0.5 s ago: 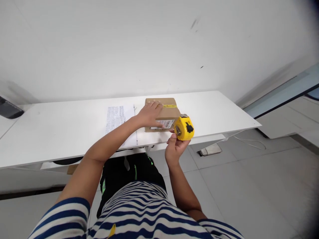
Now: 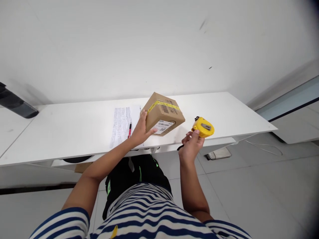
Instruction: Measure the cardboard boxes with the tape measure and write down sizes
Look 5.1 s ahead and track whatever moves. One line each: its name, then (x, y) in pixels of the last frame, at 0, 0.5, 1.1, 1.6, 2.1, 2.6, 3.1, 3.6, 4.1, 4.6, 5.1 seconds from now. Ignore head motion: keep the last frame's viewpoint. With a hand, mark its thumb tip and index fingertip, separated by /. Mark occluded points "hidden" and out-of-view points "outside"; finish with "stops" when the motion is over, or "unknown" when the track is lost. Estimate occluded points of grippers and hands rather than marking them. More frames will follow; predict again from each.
cardboard box with yellow tape: (163, 114) (166, 115) (170, 116) stops
yellow tape measure: (203, 127) (205, 123) (190, 127) (205, 111) (198, 102) (199, 102) (170, 127) (115, 114) (109, 116) stops
red and black pen: (130, 130) (130, 130) (130, 130) (130, 130) (130, 130) (130, 130) (130, 130) (130, 130) (121, 137) (141, 131) (140, 129)
right hand: (198, 128)/(194, 131) (210, 127)/(198, 130) (185, 134)/(184, 125) (192, 117)/(206, 110) (192, 106)/(196, 99) (192, 108)/(200, 101) (162, 132)/(175, 120) (130, 123)/(124, 116) (131, 129)/(129, 130) (133, 132)/(136, 133) (135, 133)/(137, 135)

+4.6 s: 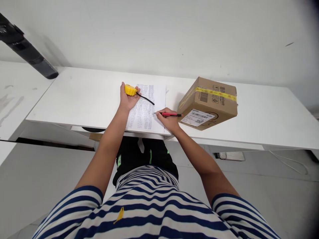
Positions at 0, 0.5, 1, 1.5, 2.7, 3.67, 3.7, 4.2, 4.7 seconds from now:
yellow tape measure: (131, 90) (131, 90) (131, 90) (131, 91) (131, 91) (130, 91) (130, 90) (137, 84) (199, 128)
red and black pen: (168, 114) (165, 111) (166, 111) (166, 112) (167, 112) (168, 111) (168, 110) (149, 114) (151, 113)
left hand: (123, 79)/(131, 85) (123, 80)/(132, 85) (123, 80)/(131, 86) (123, 81)/(131, 86) (124, 81)/(132, 86) (124, 80)/(131, 86) (123, 79)/(131, 86) (124, 64)/(146, 73) (223, 133)/(218, 116)
right hand: (154, 113)/(156, 115) (155, 115)/(156, 117) (155, 115)/(157, 117) (156, 115)/(157, 118) (157, 115)/(158, 118) (156, 113)/(157, 116) (157, 112)/(157, 114) (152, 112)/(154, 99) (178, 137)/(191, 122)

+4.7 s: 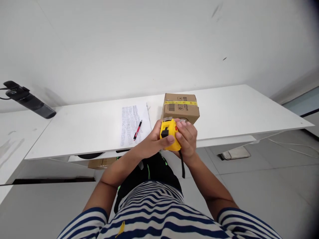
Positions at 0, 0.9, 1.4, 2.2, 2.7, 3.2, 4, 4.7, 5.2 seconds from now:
cardboard box with yellow tape: (180, 110) (180, 110) (180, 110) (180, 110) (180, 110) (180, 110) (178, 99) (175, 103) (170, 99)
yellow tape measure: (170, 135) (230, 104) (215, 100) (220, 109) (179, 118) (181, 118) (199, 136) (208, 122) (199, 120)
left hand: (172, 135)/(177, 123) (174, 95)/(167, 106) (162, 95)/(160, 102) (169, 90)/(164, 98) (186, 86)/(178, 92) (185, 82)/(176, 92) (174, 112)/(172, 87) (168, 110)/(162, 98) (166, 93)/(161, 89)
right hand: (162, 146)/(168, 131) (218, 114)/(236, 95) (207, 105)/(220, 93) (204, 117)/(230, 105) (173, 117)/(189, 104) (172, 118)/(187, 105) (185, 134)/(200, 127) (204, 118)/(201, 117) (192, 120)/(192, 117)

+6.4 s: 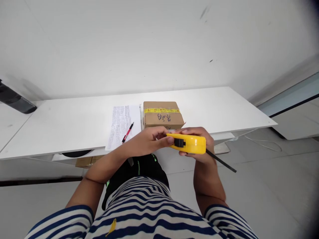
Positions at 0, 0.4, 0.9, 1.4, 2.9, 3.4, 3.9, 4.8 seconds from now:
cardboard box with yellow tape: (163, 118) (163, 118) (163, 118) (171, 117) stops
yellow tape measure: (188, 143) (197, 121) (194, 108) (199, 100) (118, 107) (121, 109) stops
red and black pen: (128, 132) (128, 132) (128, 132) hidden (134, 134) (133, 123) (131, 125) (130, 124)
left hand: (176, 139)/(169, 144) (159, 117)/(145, 125) (152, 112)/(144, 121) (158, 103)/(151, 114) (118, 101)/(118, 104) (123, 103)/(121, 105) (125, 104)/(121, 105) (126, 105)/(121, 105)
right hand: (180, 155)/(185, 133) (187, 130)/(196, 112) (191, 115)/(195, 110) (197, 104)/(200, 103) (133, 133)/(132, 131) (129, 124)/(134, 131) (130, 127)/(136, 133) (129, 126)/(139, 130)

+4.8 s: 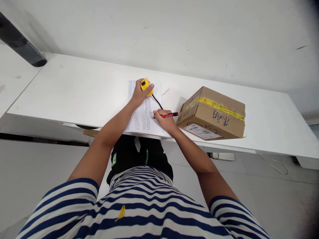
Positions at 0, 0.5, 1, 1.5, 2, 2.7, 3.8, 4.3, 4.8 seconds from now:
yellow tape measure: (147, 86) (147, 87) (147, 87) (146, 87) (128, 80) (203, 143) (271, 116) (292, 167) (214, 122)
red and black pen: (166, 116) (167, 115) (167, 115) (167, 116) (155, 109) stops
left hand: (154, 83)/(146, 81) (155, 83)/(146, 80) (154, 83)/(146, 81) (152, 83)/(144, 79) (126, 79)/(128, 58) (199, 128)/(187, 129) (209, 93)/(191, 100) (221, 54)/(207, 66) (233, 87)/(217, 92)
right hand: (152, 111)/(162, 119) (152, 111)/(160, 120) (153, 110)/(160, 119) (153, 110)/(155, 118) (151, 109)/(150, 97) (190, 148)/(207, 133) (269, 122)/(270, 111) (293, 176)/outside (216, 126)/(248, 121)

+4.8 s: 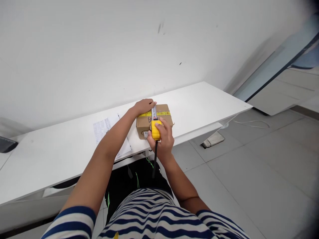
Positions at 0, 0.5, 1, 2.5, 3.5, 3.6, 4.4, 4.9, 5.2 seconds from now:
cardboard box with yellow tape: (154, 120) (154, 120) (155, 120) (147, 124) stops
yellow tape measure: (156, 129) (156, 128) (180, 134) (172, 105) (146, 123) (134, 125) (89, 135) (100, 129) (102, 129)
red and black pen: (101, 144) (101, 144) (101, 144) hidden hidden hidden (107, 147) (125, 140) (127, 139)
left hand: (157, 103)/(152, 109) (155, 98)/(151, 105) (161, 129)/(158, 113) (129, 114)/(122, 122) (131, 122)/(129, 132) (127, 120)/(131, 130) (84, 135)/(90, 133) (98, 127)/(102, 127) (97, 127)/(103, 127)
right hand: (150, 133)/(155, 124) (150, 133)/(159, 124) (167, 137)/(191, 130) (170, 111)/(179, 99) (140, 134)/(150, 115) (128, 136)/(133, 121) (109, 142)/(107, 144) (115, 142)/(122, 145) (114, 143)/(124, 146)

